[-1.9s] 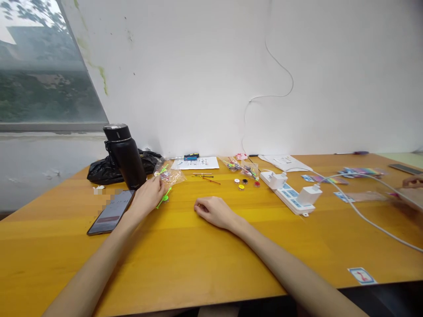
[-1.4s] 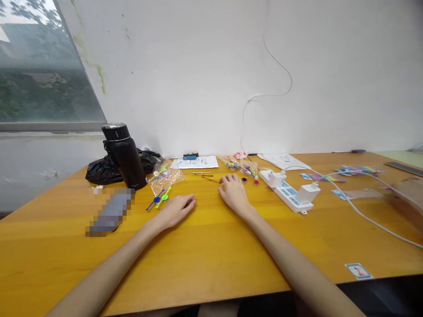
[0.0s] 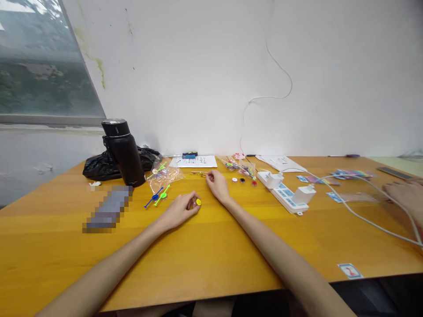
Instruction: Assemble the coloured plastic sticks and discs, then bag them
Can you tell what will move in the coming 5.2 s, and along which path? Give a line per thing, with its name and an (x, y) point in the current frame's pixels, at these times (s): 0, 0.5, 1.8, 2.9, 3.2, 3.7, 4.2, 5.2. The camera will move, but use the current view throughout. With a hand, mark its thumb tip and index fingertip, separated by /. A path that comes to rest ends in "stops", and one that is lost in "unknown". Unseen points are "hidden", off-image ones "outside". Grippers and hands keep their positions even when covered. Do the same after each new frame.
yellow plastic disc: (198, 202) (197, 199) (194, 192) hidden hidden (190, 190) (188, 185) (203, 173)
yellow plastic stick: (197, 173) hidden (192, 191) (191, 192) (191, 190) (189, 188) (188, 185) (203, 173)
left hand: (200, 206)/(200, 205) (200, 203)/(199, 201) (196, 196)/(200, 193) (199, 195)/(204, 197) (196, 191)/(203, 193) (191, 187)/(194, 188) (187, 183)/(189, 182) (205, 209)/(209, 216)
right hand: (207, 177)/(205, 178) (200, 172)/(199, 173) (195, 193)/(198, 191) (197, 195)/(199, 198) (196, 194)/(196, 197) (193, 199)/(194, 202) (194, 196)/(195, 200) (204, 185)/(204, 187)

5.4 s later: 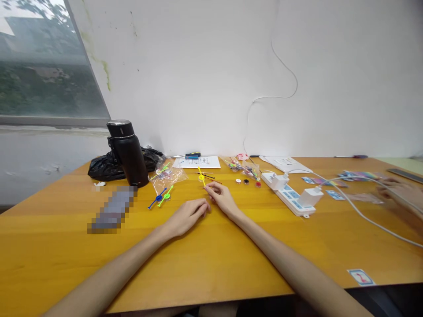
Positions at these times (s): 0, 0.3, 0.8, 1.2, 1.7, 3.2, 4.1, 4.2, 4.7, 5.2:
yellow plastic disc: (202, 178) (195, 185) (194, 192) (193, 197) (179, 190) (178, 194) stops
yellow plastic stick: (202, 178) (194, 186) (194, 200) (194, 199) (179, 190) stops
red plastic disc: (258, 184) (258, 184) (258, 184) (258, 184) (258, 184) hidden (200, 201) (201, 201) (209, 209) (205, 208)
red plastic stick: (214, 181) (214, 181) (214, 181) (214, 181) (214, 181) (214, 181) (214, 181) (214, 181) (219, 178) (224, 180)
black plastic disc: (246, 181) (246, 181) (246, 181) (246, 181) (246, 181) (242, 179) (238, 178) stops
left hand: (207, 205)/(209, 214) (195, 190)/(197, 186) (195, 195)/(197, 193) (194, 200)/(197, 197) (178, 193)/(181, 186) (201, 206)/(205, 206) (206, 204)/(205, 201) (207, 206)/(207, 203) (213, 214)/(213, 210) (204, 210)/(207, 205)
right hand: (206, 188)/(205, 190) (199, 197)/(199, 199) (195, 207)/(196, 211) (194, 212)/(195, 214) (194, 210)/(195, 213) (247, 179)/(244, 176) (219, 186)/(218, 182) (218, 185)/(218, 183) (218, 182)/(220, 186) (217, 189)/(221, 189)

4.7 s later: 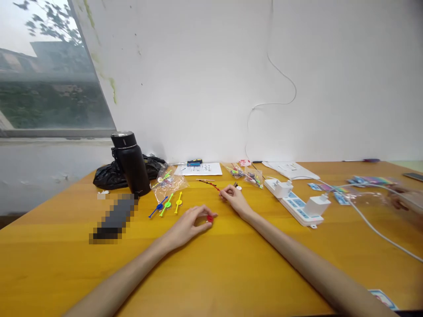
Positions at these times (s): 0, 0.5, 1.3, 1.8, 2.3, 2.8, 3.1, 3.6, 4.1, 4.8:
red plastic disc: (210, 217) (206, 217) (206, 217) (208, 214) (199, 203) (203, 201) (205, 201) (206, 202) (206, 202) (210, 188)
red plastic stick: (217, 188) (219, 190) (217, 193) (221, 191) (208, 198) (202, 200) (203, 201) (204, 200) (204, 199) (210, 189)
left hand: (213, 223)/(214, 219) (204, 220)/(208, 214) (150, 210)/(154, 208) (212, 217)/(210, 216) (205, 205)/(196, 202) (206, 206)/(204, 200) (207, 206)/(205, 201) (206, 203)/(207, 202) (204, 201)/(206, 200) (200, 198)/(201, 197)
right hand: (219, 189)/(222, 194) (218, 196)/(222, 197) (217, 199)/(213, 195) (218, 195)/(218, 195) (209, 202)/(209, 200) (207, 204)/(206, 204) (207, 203)/(207, 199) (204, 206)/(200, 204) (205, 206)/(201, 201) (206, 201)/(205, 209)

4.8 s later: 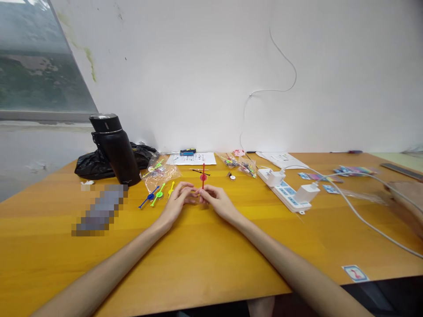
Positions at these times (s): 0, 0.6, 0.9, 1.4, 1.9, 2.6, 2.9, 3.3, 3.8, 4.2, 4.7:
red plastic disc: (204, 177) (207, 173) (205, 175) (186, 193) (170, 194) (150, 196) (142, 196) stops
red plastic stick: (204, 177) (206, 173) (205, 176) (184, 193) (168, 195) (148, 197) (141, 197) stops
white plastic disc: (232, 177) (232, 177) (232, 177) (232, 177) (232, 177) (232, 177) (230, 178) (225, 180) (194, 195) (191, 190) (190, 188)
left hand: (193, 187)/(194, 187) (199, 195)/(202, 200) (196, 193)/(198, 192) (188, 183)/(192, 186) (150, 178)/(151, 180) (157, 178)/(156, 177) (181, 187)/(185, 190) (190, 194)/(192, 196) (198, 197)/(197, 196) (194, 190)/(194, 189) (193, 189)/(194, 188)
right hand: (200, 190)/(198, 198) (202, 187)/(199, 193) (201, 188)/(200, 195) (190, 208)/(193, 217) (191, 206)/(189, 217) (214, 186)/(211, 186) (229, 183)/(230, 177) (224, 181)/(222, 179) (205, 189)/(203, 187) (212, 169)/(210, 168) (213, 169)/(215, 171)

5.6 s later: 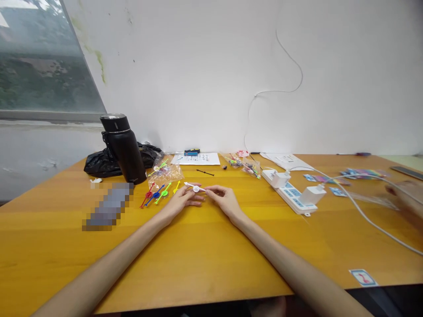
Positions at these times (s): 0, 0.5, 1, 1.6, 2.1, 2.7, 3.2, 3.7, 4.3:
white plastic disc: (196, 188) (198, 188) (196, 187) (194, 186) (202, 176) (207, 171) (151, 203) (144, 214) (144, 214)
white plastic stick: (195, 187) (196, 187) (195, 187) (194, 186) (203, 176) (208, 173) (150, 202) (145, 214) (145, 214)
left hand: (198, 190)/(201, 186) (201, 190)/(203, 186) (199, 188)/(202, 187) (198, 186)/(199, 182) (194, 183)/(199, 181) (202, 203)/(208, 208) (207, 220)/(214, 210) (208, 217)/(216, 212) (208, 214)/(219, 213)
right hand: (207, 192)/(204, 191) (204, 193)/(203, 193) (202, 196)/(202, 197) (203, 195)/(201, 199) (206, 189)/(203, 193) (209, 186)/(206, 188) (166, 205)/(164, 210) (182, 184)/(178, 191) (218, 168)/(217, 167)

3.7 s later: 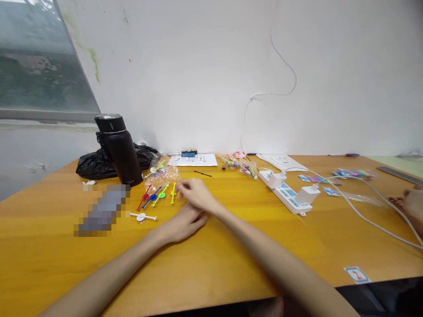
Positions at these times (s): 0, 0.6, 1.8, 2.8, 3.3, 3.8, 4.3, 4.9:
black plastic disc: (223, 168) hidden hidden (195, 198) (191, 187) (194, 186) stops
black plastic stick: (203, 173) (203, 173) (196, 189) (194, 183) (193, 183) (193, 185) stops
left hand: (206, 218)/(214, 213) (206, 215)/(217, 214) (204, 212)/(213, 213) (204, 202)/(202, 200) (193, 187)/(192, 188) (195, 189)/(194, 181) (194, 188)/(193, 181) (196, 190)/(196, 184)
right hand: (179, 185)/(175, 192) (215, 169)/(213, 168) (207, 189)/(205, 192) (200, 188)/(201, 193) (203, 186)/(202, 186) (198, 194)/(197, 195) (196, 193)/(195, 194) (203, 186)/(200, 187)

